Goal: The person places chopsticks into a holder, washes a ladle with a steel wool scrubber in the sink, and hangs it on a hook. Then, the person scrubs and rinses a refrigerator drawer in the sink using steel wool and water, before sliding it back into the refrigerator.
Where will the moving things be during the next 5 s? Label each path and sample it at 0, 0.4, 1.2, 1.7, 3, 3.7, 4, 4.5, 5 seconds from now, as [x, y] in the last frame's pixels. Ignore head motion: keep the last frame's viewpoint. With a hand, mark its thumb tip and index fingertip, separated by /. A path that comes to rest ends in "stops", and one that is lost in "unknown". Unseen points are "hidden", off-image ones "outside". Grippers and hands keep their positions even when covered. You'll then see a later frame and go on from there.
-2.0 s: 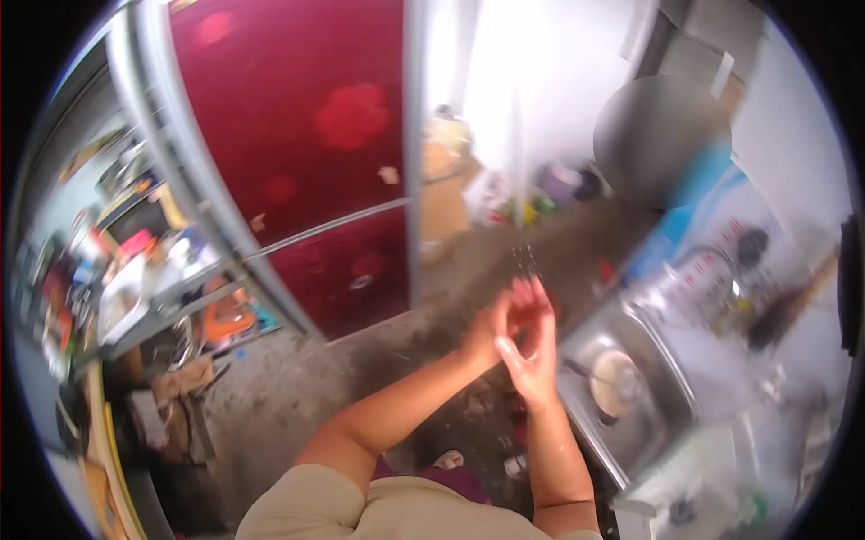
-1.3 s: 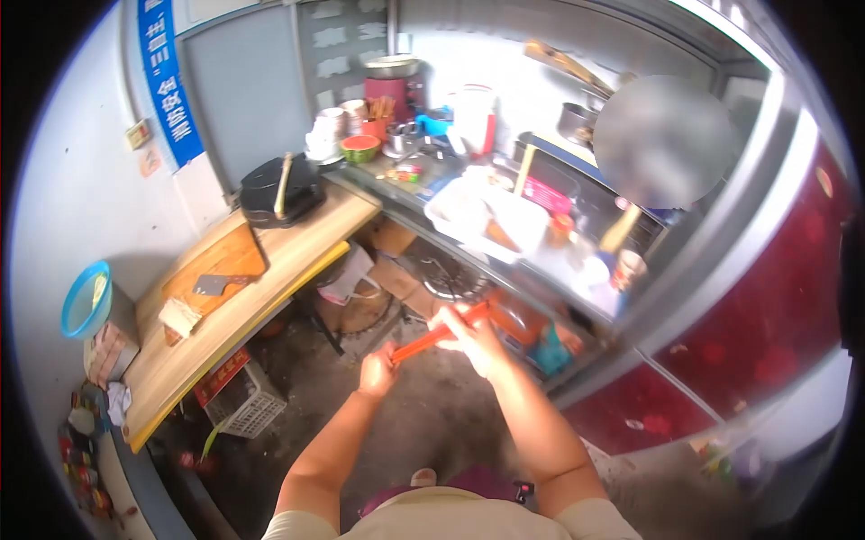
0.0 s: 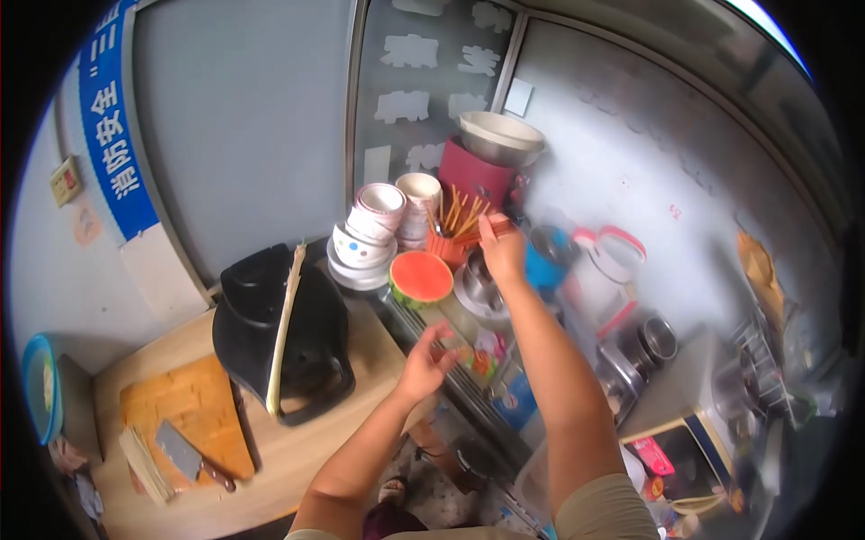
bunch of reddish-brown chopsticks: [484, 229] [459, 211] [475, 215] hidden hidden hidden hidden hidden hidden
left hand: [450, 355]/[446, 322] [425, 325]/[424, 302] [480, 333]/[484, 328] outside unknown
right hand: [481, 218]/[483, 231] [448, 212]/[464, 206] [486, 258]/[493, 242] outside unknown

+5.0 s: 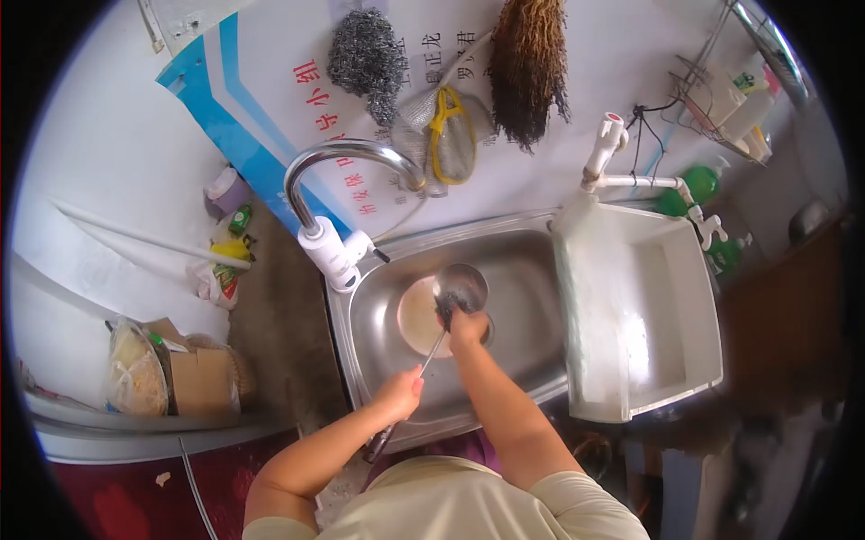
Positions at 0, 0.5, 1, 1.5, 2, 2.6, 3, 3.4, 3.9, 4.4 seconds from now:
steel ladle with dark red handle: [426, 363] [379, 335] [377, 330] [396, 348] [381, 337] [380, 343] [376, 362] [380, 355] [387, 342] [403, 340]
steel wool scrubber: [451, 306] [443, 290] [432, 290] [462, 293] [445, 282] [413, 319] [408, 295] [431, 280] [454, 264] [452, 294]
left hand: [420, 382]/[423, 371] [356, 370]/[361, 339] [353, 358]/[365, 331] [389, 370]/[393, 351] [357, 382]/[361, 347] [352, 380]/[359, 350] [360, 386]/[366, 377] [366, 386]/[371, 377] [376, 373]/[383, 369] [399, 366]/[404, 367]
right hand: [453, 306]/[457, 302] [445, 281]/[438, 268] [433, 285]/[425, 279] [463, 286]/[470, 289] [451, 277]/[447, 266] [417, 312]/[405, 308] [416, 294]/[396, 280] [389, 278]/[384, 255] [447, 271]/[458, 241] [443, 286]/[446, 277]

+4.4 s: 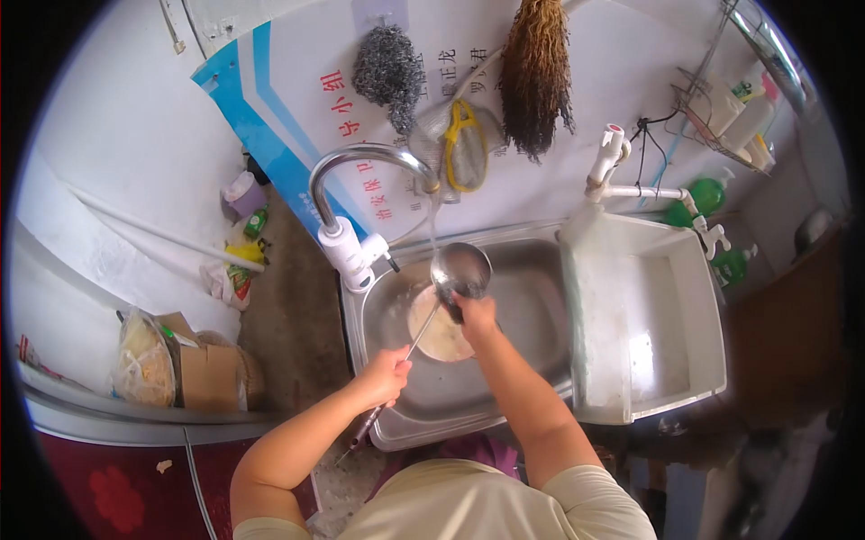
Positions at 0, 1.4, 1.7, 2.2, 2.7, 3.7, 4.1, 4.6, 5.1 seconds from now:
steel ladle with dark red handle: [412, 347] [375, 348] [373, 356] [381, 349] [372, 332] [394, 309] [423, 261] [443, 263] [436, 276]
steel wool scrubber: [462, 298] [440, 308] [452, 294] [419, 304] [512, 290] [479, 303] [495, 316] [515, 333] [515, 333]
left hand: [409, 363]/[413, 365] [365, 367]/[357, 370] [361, 371]/[354, 372] [375, 358]/[371, 355] [365, 353]/[361, 354] [393, 318]/[378, 322] [416, 262]/[413, 266] [441, 257]/[435, 253] [421, 271]/[417, 239]
right hand: [454, 290]/[457, 282] [446, 311]/[437, 298] [445, 297]/[442, 287] [421, 304]/[428, 279] [503, 287]/[516, 278] [475, 304]/[488, 288] [493, 327]/[504, 305] [445, 277]/[444, 265] [440, 293]/[437, 292]

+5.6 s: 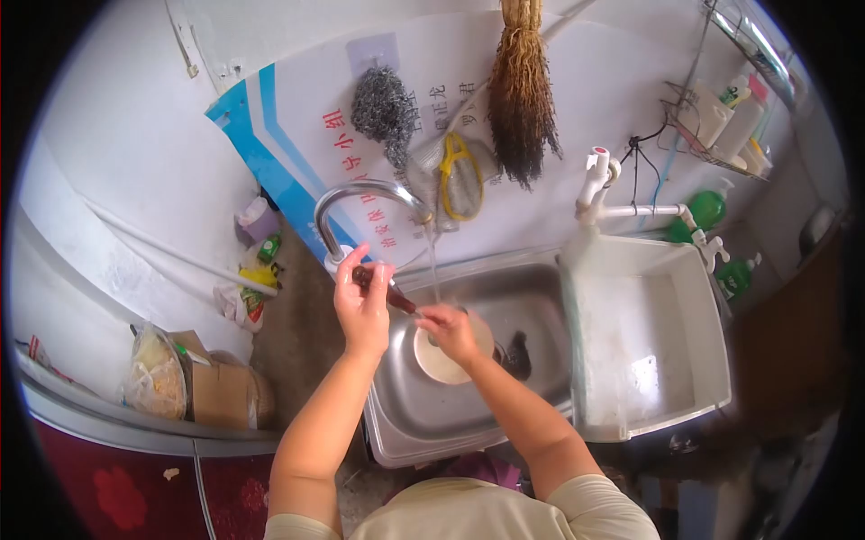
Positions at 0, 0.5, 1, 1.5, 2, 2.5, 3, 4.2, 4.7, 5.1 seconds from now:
steel ladle with dark red handle: [416, 312] [406, 336] [401, 338] [424, 327] [433, 338] [426, 363] [418, 376] outside outside hidden
left hand: [383, 271]/[369, 248] [331, 290]/[345, 330] [319, 336]/[335, 352] [387, 365]/[375, 364] [396, 349]/[393, 329] [403, 305]/[403, 289] [416, 393]/[421, 376] outside outside [779, 484]/[775, 486]
right hand: [419, 323]/[418, 312] [452, 336]/[458, 320] [477, 319]/[484, 310] [475, 305]/[484, 296] [465, 308]/[461, 306] [461, 322]/[456, 317] [460, 339]/[456, 328] outside outside [762, 496]/[761, 495]

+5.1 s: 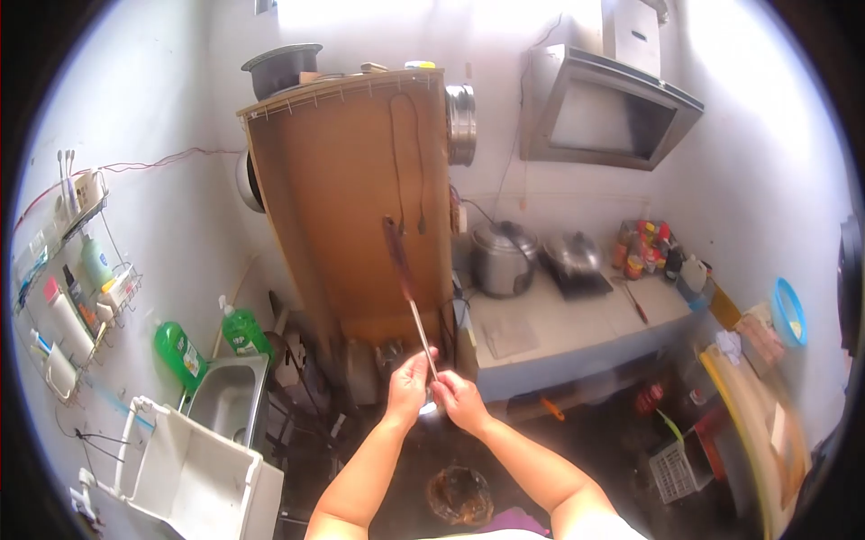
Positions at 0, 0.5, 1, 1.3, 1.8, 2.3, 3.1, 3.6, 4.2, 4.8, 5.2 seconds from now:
steel ladle with dark red handle: [418, 321] [453, 160] [454, 143] [458, 145] [427, 163] hidden hidden hidden hidden hidden hidden
white plastic refrigerator drawer: [189, 479] [189, 479] [189, 479] [189, 479] [189, 479] [203, 498] outside hidden hidden hidden hidden
left hand: [423, 356]/[435, 352] [427, 307]/[425, 302] [444, 304]/[439, 300] [447, 314]/[440, 308] [351, 426]/[341, 413] outside unknown
right hand: [435, 384]/[435, 384] [451, 207]/[451, 213] [446, 184]/[446, 188] [443, 196]/[452, 182] [363, 391]/[353, 380] [228, 481]/[233, 451] outside outside outside outside outside

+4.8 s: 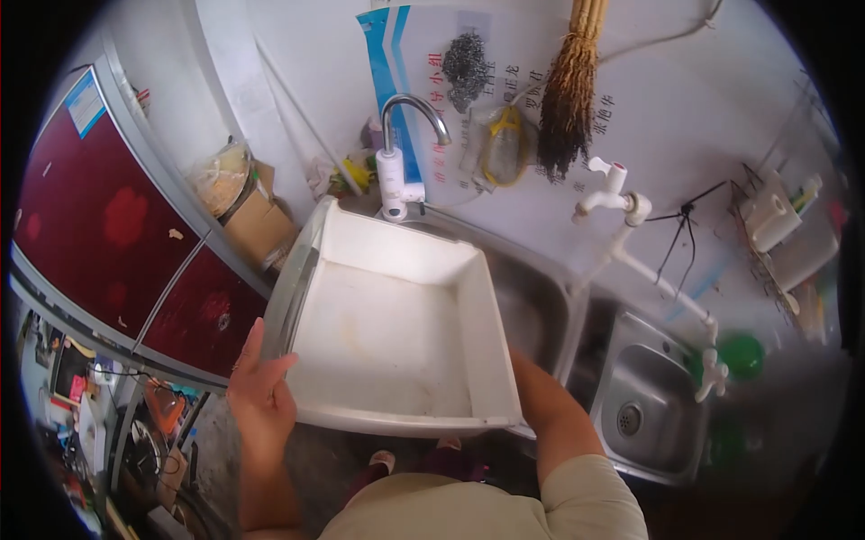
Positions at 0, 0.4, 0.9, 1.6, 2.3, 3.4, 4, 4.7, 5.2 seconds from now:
steel wool scrubber: hidden [516, 300] [506, 339] [495, 276] [497, 285] [474, 283] [474, 283] [436, 321] [443, 305]
white plastic refrigerator drawer: [392, 331] [420, 316] [426, 314] [410, 307] [414, 306] [464, 323] [446, 311] [418, 285] [421, 284]
left hand: [270, 378]/[286, 356] [278, 360]/[299, 341] [298, 352]/[316, 336] [290, 327]/[304, 282] [292, 330]/[306, 289] [346, 320]/[367, 302] [348, 312]/[363, 291] [341, 309]/[361, 282] [342, 306]/[360, 279]
right hand: [456, 340]/[462, 330] [513, 304]/[524, 296] [505, 343]/[518, 311] [494, 275]/[515, 256] [500, 275]/[513, 259] [624, 175]/[614, 190] [535, 257]/[528, 257] [450, 336]/[451, 333] [454, 323]/[451, 322]

